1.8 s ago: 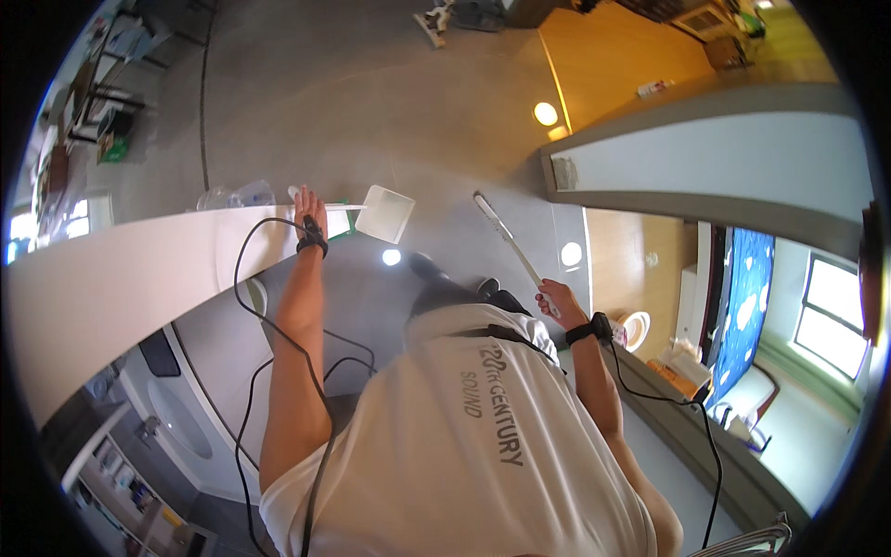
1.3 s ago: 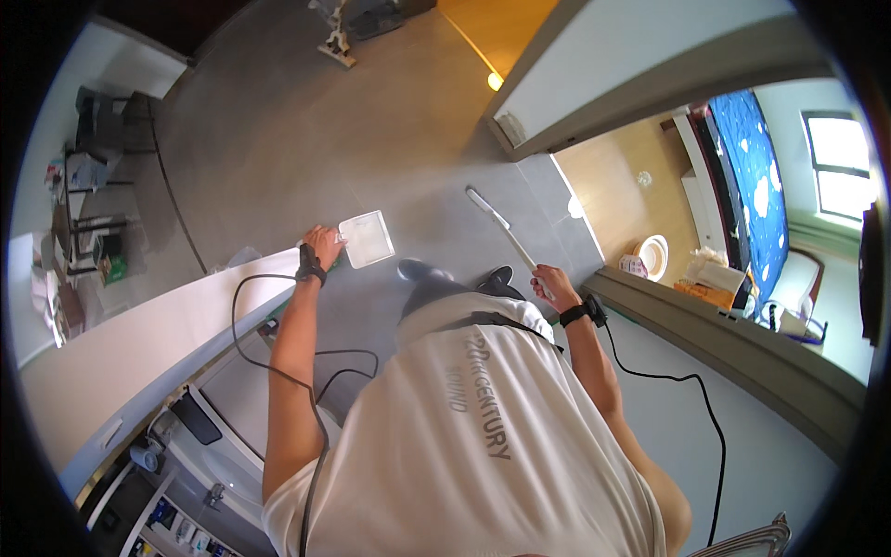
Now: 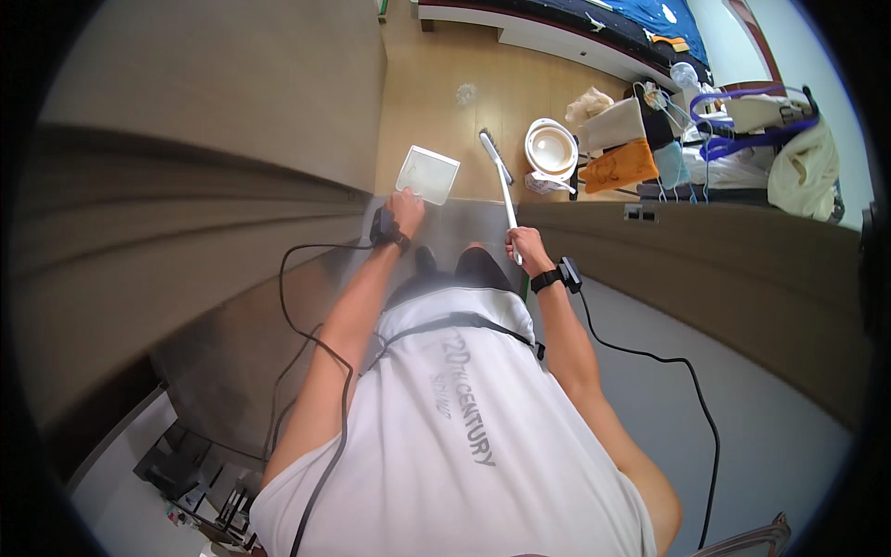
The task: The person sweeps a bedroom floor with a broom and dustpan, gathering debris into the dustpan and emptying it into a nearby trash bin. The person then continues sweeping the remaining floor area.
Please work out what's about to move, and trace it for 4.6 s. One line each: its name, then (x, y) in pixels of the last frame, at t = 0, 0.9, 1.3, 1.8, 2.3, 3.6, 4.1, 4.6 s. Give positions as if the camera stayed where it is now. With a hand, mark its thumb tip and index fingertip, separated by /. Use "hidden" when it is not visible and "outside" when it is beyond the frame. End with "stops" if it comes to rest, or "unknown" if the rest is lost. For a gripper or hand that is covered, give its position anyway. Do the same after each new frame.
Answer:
white long-handled broom: (504, 182) (443, 69) (478, 70) (476, 34) (464, 43) (478, 100) (477, 75) (481, 101)
white long-handled dustpan: (426, 175) (434, 93) (440, 77) (444, 78) (441, 77) (442, 81) (441, 84) (438, 88)
left hand: (420, 198)/(410, 199) (436, 118)/(428, 122) (444, 106)/(437, 108) (452, 115)/(443, 113) (445, 118)/(440, 119) (446, 105)/(442, 111) (434, 114)/(432, 123) (431, 115)/(428, 122)
right hand: (508, 233)/(509, 238) (481, 91)/(486, 94) (529, 94)/(531, 99) (516, 62)/(517, 67) (489, 73)/(492, 74) (520, 143)/(521, 153) (512, 110)/(516, 122) (522, 150)/(523, 155)

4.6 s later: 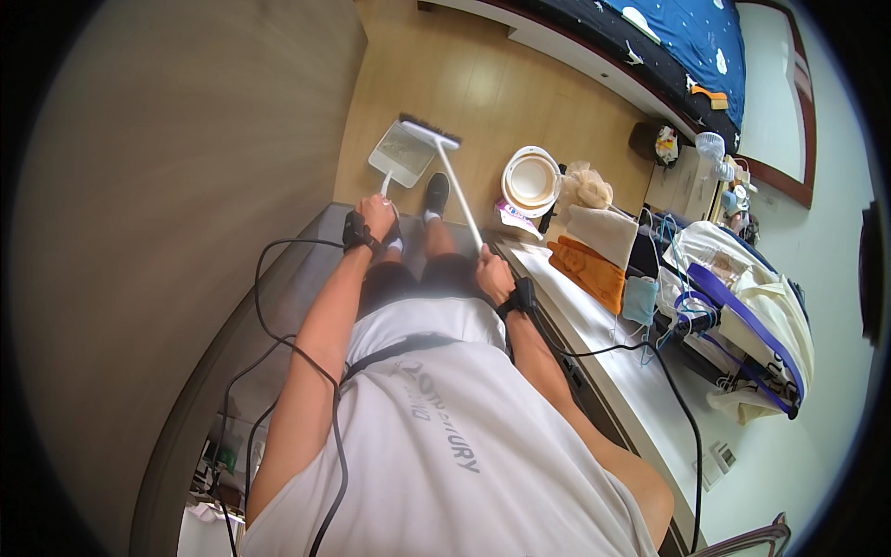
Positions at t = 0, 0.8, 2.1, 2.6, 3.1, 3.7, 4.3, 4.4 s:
white long-handled broom: (451, 174) (459, 187) (439, 201) (483, 189) (411, 243) (427, 198) (422, 220) (411, 230)
white long-handled dustpan: (401, 156) (390, 171) (393, 180) (380, 209) (369, 226) (358, 232) (353, 237) (351, 238)
left hand: (386, 199)/(382, 202) (371, 210)/(367, 211) (367, 212)/(363, 212) (351, 255)/(348, 251) (350, 261)/(348, 261) (344, 278)/(341, 275) (342, 282)/(341, 281) (342, 284)/(341, 283)
right hand: (481, 255)/(483, 252) (468, 252)/(467, 260) (473, 276)/(474, 267) (484, 253)/(486, 254) (438, 296)/(444, 299) (448, 250)/(452, 260) (444, 282)/(448, 288) (434, 284)/(441, 290)

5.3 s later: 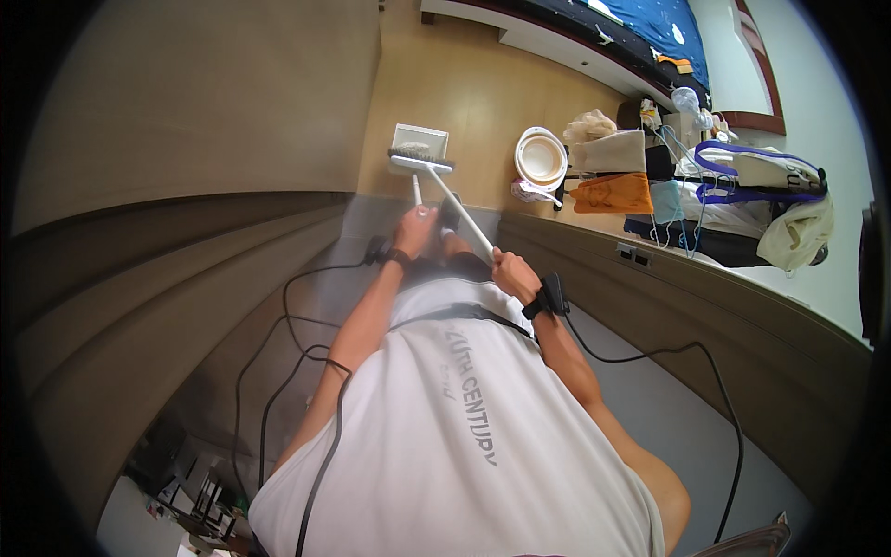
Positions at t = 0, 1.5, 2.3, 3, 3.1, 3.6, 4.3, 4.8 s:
white long-handled broom: (448, 192) (506, 67) (539, 69) (542, 87) (535, 93) (529, 105) (530, 107) (540, 103)
white long-handled dustpan: (419, 148) (487, 44) (519, 47) (524, 75) (516, 86) (510, 99) (507, 100) (501, 100)
left hand: (434, 209)/(425, 218) (491, 116)/(480, 120) (519, 111)/(508, 117) (526, 128)/(516, 133) (517, 138)/(507, 142) (508, 153)/(498, 156) stops
right hand: (495, 251)/(498, 269) (528, 132)/(526, 138) (563, 141)/(563, 147) (544, 153)/(554, 156) (546, 153)/(548, 157) (542, 167)/(544, 173) (555, 162)/(556, 174) (564, 161)/(565, 169)

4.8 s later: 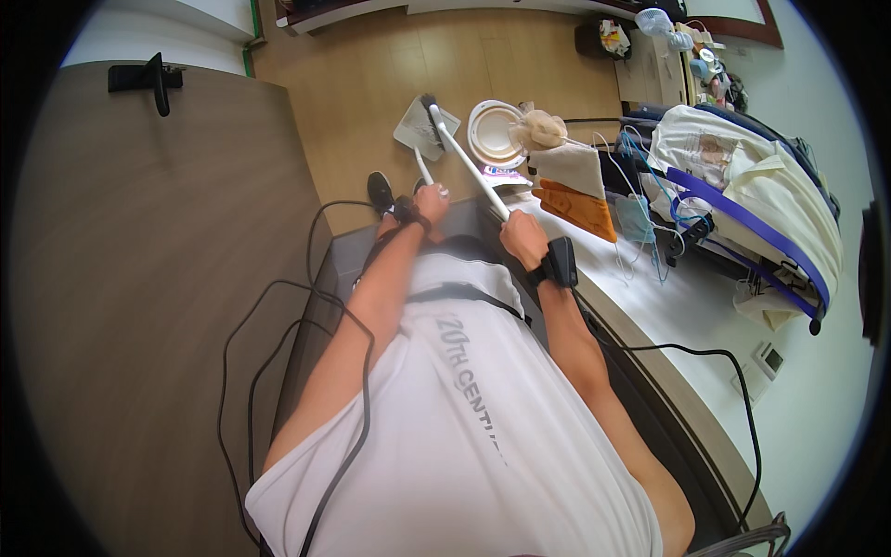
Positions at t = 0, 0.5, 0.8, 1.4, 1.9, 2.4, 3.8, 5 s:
white long-handled broom: (461, 153) (435, 161) (445, 164) (450, 162) (435, 154) (442, 150) (408, 193) (408, 190)
white long-handled dustpan: (423, 131) (428, 126) (426, 127) (423, 128) (423, 127) (421, 130) (362, 175) (346, 159)
left hand: (446, 193)/(441, 193) (452, 182)/(445, 183) (453, 184)/(446, 185) (448, 191)/(442, 192) (450, 185)/(444, 186) (451, 180)/(445, 182) (364, 232)/(359, 235) (375, 216)/(371, 222)
right hand: (503, 226)/(508, 230) (479, 224)/(482, 232) (496, 234)/(501, 239) (506, 239)/(512, 241) (487, 218)/(489, 221) (509, 228)/(515, 231) (449, 244)/(450, 252) (460, 256)/(463, 254)

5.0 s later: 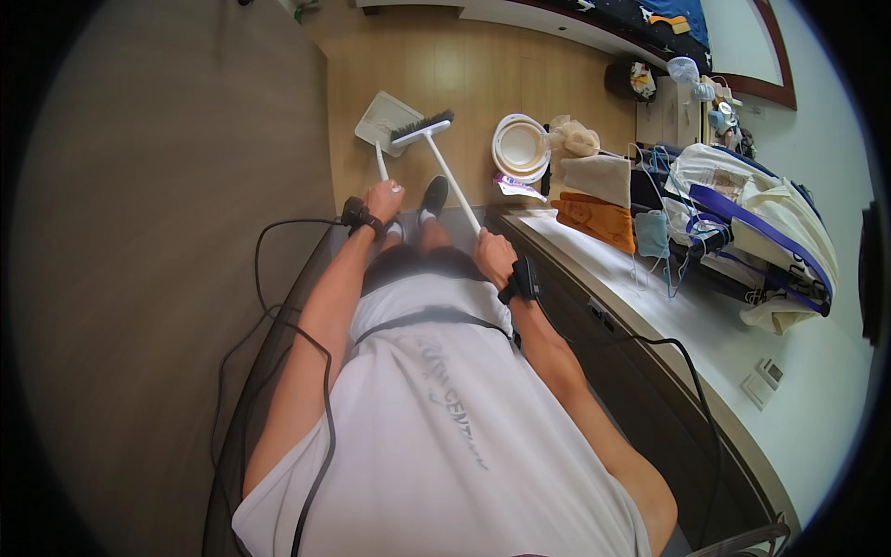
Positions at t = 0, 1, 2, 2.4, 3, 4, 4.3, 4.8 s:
white long-handled broom: (443, 166) (467, 121) (453, 150) (471, 143) (479, 159) (543, 118) (570, 99) (606, 72)
white long-handled dustpan: (386, 124) (384, 132) (387, 128) (399, 118) (452, 86) (529, 42) (544, 30) (602, 14)
left hand: (401, 187)/(395, 193) (398, 185)/(391, 193) (399, 190)/(390, 197) (399, 182)/(393, 190) (431, 161)/(421, 169) (492, 65)/(479, 69) (506, 36)/(492, 41) (574, 24)/(562, 25)
right hand: (482, 242)/(485, 242) (521, 250)/(525, 230) (518, 277)/(514, 269) (531, 264)/(518, 261) (526, 256)/(520, 266) (587, 143)/(578, 146) (605, 90)/(600, 92) (641, 52)/(639, 53)

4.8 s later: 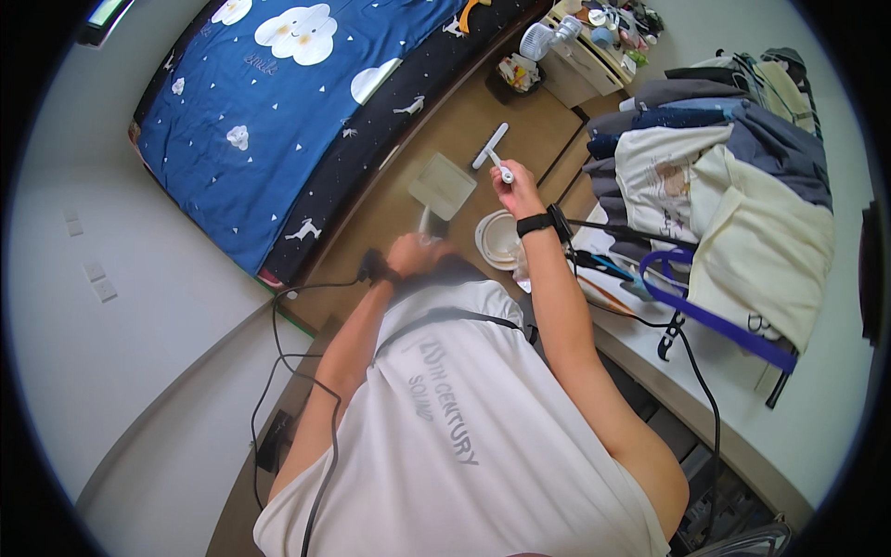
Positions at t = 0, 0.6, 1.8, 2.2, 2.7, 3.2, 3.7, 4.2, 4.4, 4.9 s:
white long-handled broom: (496, 159) (445, 124) (409, 117) stops
white long-handled dustpan: (441, 187) (454, 147) (486, 97) (501, 88) (506, 89) (501, 96) (484, 130) (473, 144) (482, 141) (503, 155)
small trash bin with black liner: (514, 78) (514, 78) (514, 78) (514, 78) (514, 78) (518, 92) (510, 131) (505, 139) stops
left hand: (441, 250)/(435, 249) (454, 215)/(447, 217) (459, 161)/(448, 170) (470, 154)/(463, 157) (487, 143)/(486, 141) (477, 152)/(476, 146) (428, 190)/(425, 183) (383, 207)/(379, 203) (369, 204)/(364, 197) (343, 139)/(345, 145)
right hand: (502, 161)/(501, 165) (434, 100)/(430, 102) (473, 101)/(460, 111) (521, 113)/(516, 116) (519, 105)/(516, 109) (518, 122)/(516, 126) (503, 172)/(498, 175) (436, 205)/(426, 216) (422, 206)/(402, 215) (457, 190)/(450, 190)

